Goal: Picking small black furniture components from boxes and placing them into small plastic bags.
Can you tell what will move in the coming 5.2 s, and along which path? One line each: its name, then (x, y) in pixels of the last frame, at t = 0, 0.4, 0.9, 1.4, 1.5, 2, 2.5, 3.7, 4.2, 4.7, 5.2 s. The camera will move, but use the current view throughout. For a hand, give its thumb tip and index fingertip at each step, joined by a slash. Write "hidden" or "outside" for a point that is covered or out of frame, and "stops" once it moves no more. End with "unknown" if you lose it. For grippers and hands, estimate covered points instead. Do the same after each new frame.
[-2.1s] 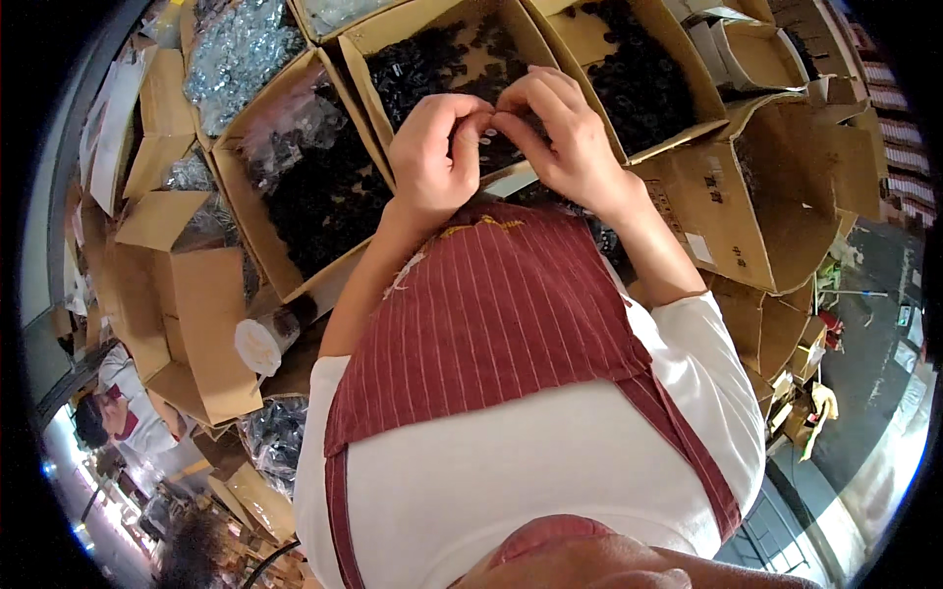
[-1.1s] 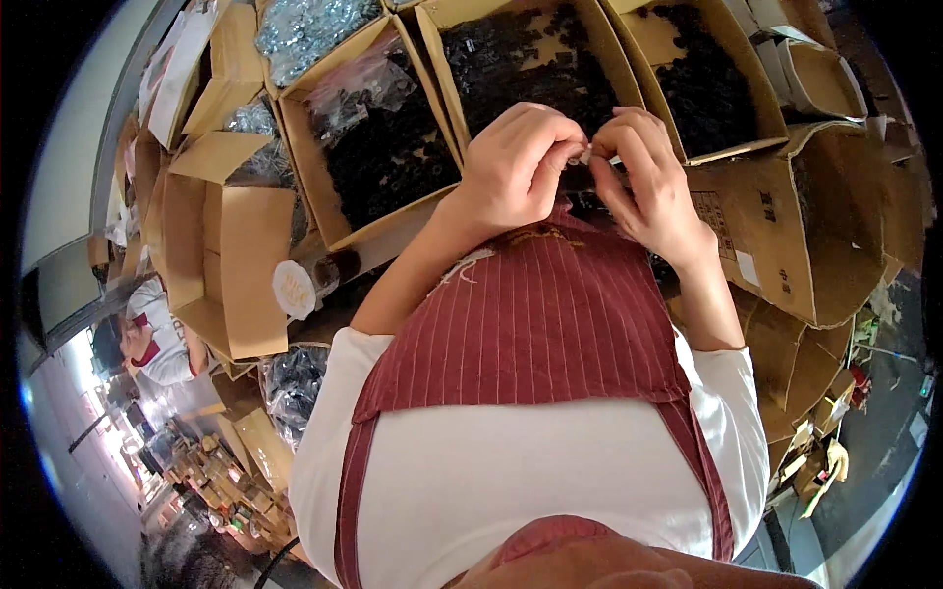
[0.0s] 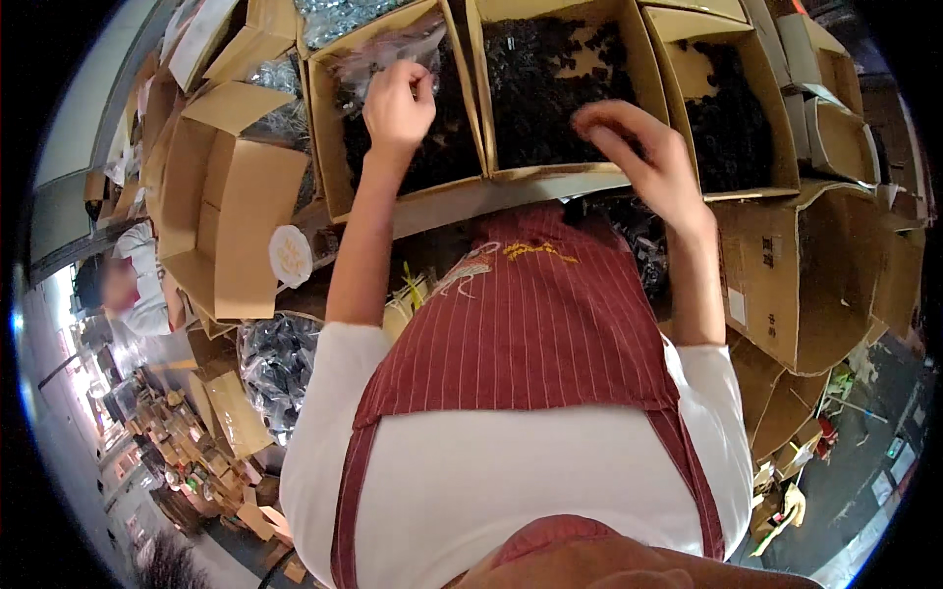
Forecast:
small clear zip bag with black and white parts: (401, 62) (471, 72) (513, 70) (532, 61) (528, 52) (506, 62) (496, 72) (516, 85) (530, 94) stops
handful of small black plastic components: hidden hidden hidden hidden hidden hidden hidden (600, 74) (592, 62) (551, 57) (566, 81)
left hand: (424, 78)/(421, 75) (415, 91)/(410, 80) (485, 89)/(502, 87) (498, 80)/(514, 81) (497, 78)/(511, 76) (506, 56)/(488, 55) (529, 86)/(490, 42) (541, 85)/(530, 67) (554, 100)/(547, 71) (565, 101)/(548, 78) (565, 98)/(555, 71)
right hand: (597, 132)/(586, 113) (492, 58)/(466, 57) (559, 26)/(500, 39) (583, 16)/(529, 21) (579, 12)/(523, 15) (549, 49)/(530, 30) (573, 106)/(517, 99) (614, 40)/(579, 53) (599, 36)/(562, 44) (550, 36)/(518, 49) (549, 91)/(524, 73)

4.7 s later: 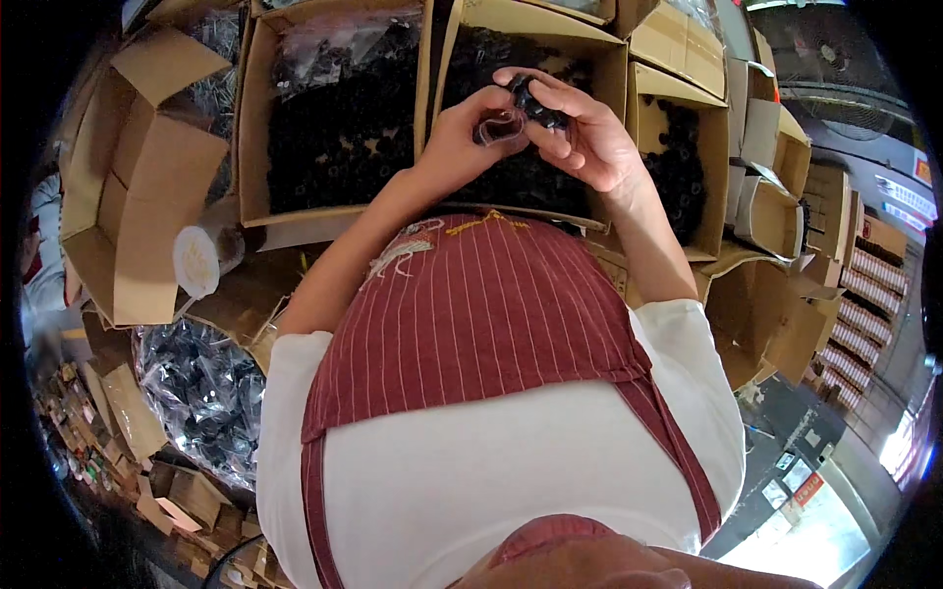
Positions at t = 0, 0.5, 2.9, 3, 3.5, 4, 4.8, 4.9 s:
small clear zip bag with black and white parts: (498, 130) (495, 129) (505, 148) (500, 134) (486, 125) (494, 143) (492, 101) (496, 98)
handful of small black plastic components: (536, 103) (539, 129) hidden hidden hidden hidden hidden hidden
left hand: (523, 140)/(514, 111) (526, 138)/(524, 106) (519, 157)/(535, 124) (523, 146)/(531, 110) (519, 139)/(509, 122) (493, 110)/(512, 102) (487, 53)/(525, 35) (492, 49)/(530, 31)
right hand: (546, 81)/(503, 81) (518, 134)/(497, 106) (539, 190)/(511, 168) (546, 186)/(521, 161) (629, 142)/(633, 120) (543, 112)/(537, 100) (522, 138)/(494, 117) (532, 132)/(505, 118)

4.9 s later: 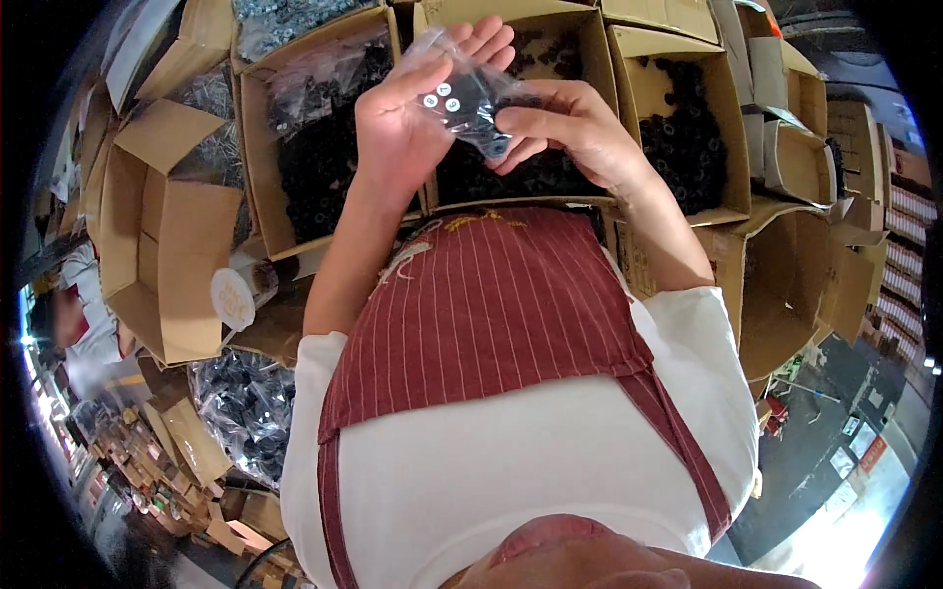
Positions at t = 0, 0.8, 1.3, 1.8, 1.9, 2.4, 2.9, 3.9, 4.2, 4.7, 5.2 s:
small clear zip bag with black and white parts: (461, 97) (480, 73) (487, 75) (482, 79) (483, 81) (480, 69) (473, 62) (482, 76) (493, 65) (498, 64) (487, 92)
left hand: (438, 53)/(475, 24) (443, 66)/(438, 17) (470, 77)/(465, 22) (478, 87)/(455, 23) (477, 89)/(453, 24) (416, 60)/(424, 12) (458, 80)/(434, 7) (468, 79)/(455, 25) (473, 80)/(470, 53) (498, 95)/(495, 42) (522, 101)/(509, 97)
right hand: (505, 121)/(481, 113) (545, 117)/(506, 75) (524, 102)/(499, 88) (498, 101)/(485, 90) (500, 95)/(492, 85) (518, 74)/(508, 65) (508, 80)/(507, 64) (489, 87)/(493, 66) (537, 84)/(534, 38) (557, 135)/(519, 109) (652, 87)/(678, 70)

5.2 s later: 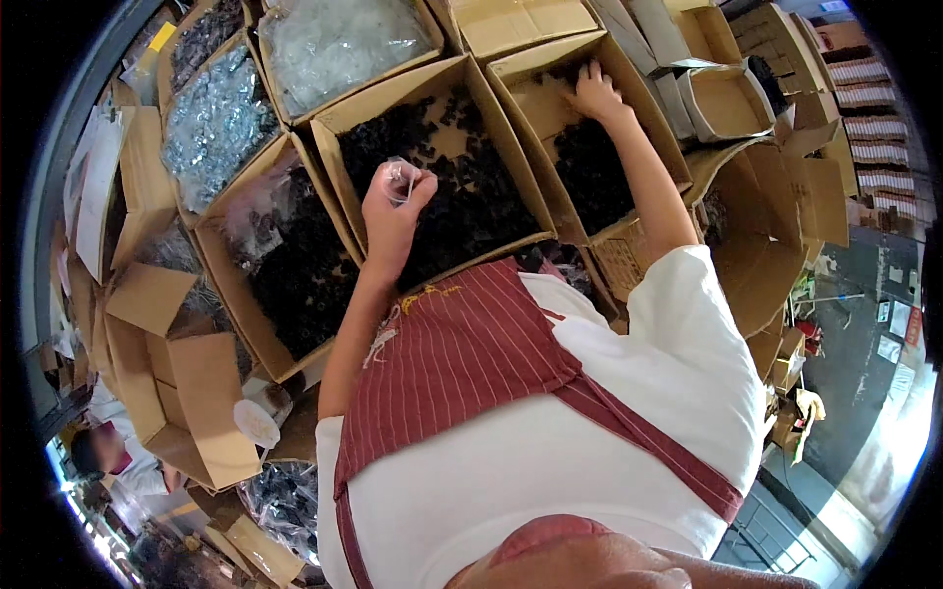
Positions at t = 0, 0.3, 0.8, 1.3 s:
small clear zip bag with black and white parts: (398, 183) (409, 186) (426, 193) (441, 191)
handful of black plastic rings: hidden (574, 96) (544, 124) (469, 180)
left hand: (431, 178)/(419, 178) (435, 181)/(423, 183) (452, 189)/(441, 180) (466, 197)/(452, 159)
right hand: (559, 94)/(576, 65) (555, 107)/(562, 89) (541, 103)/(532, 115) (434, 144)/(418, 172)

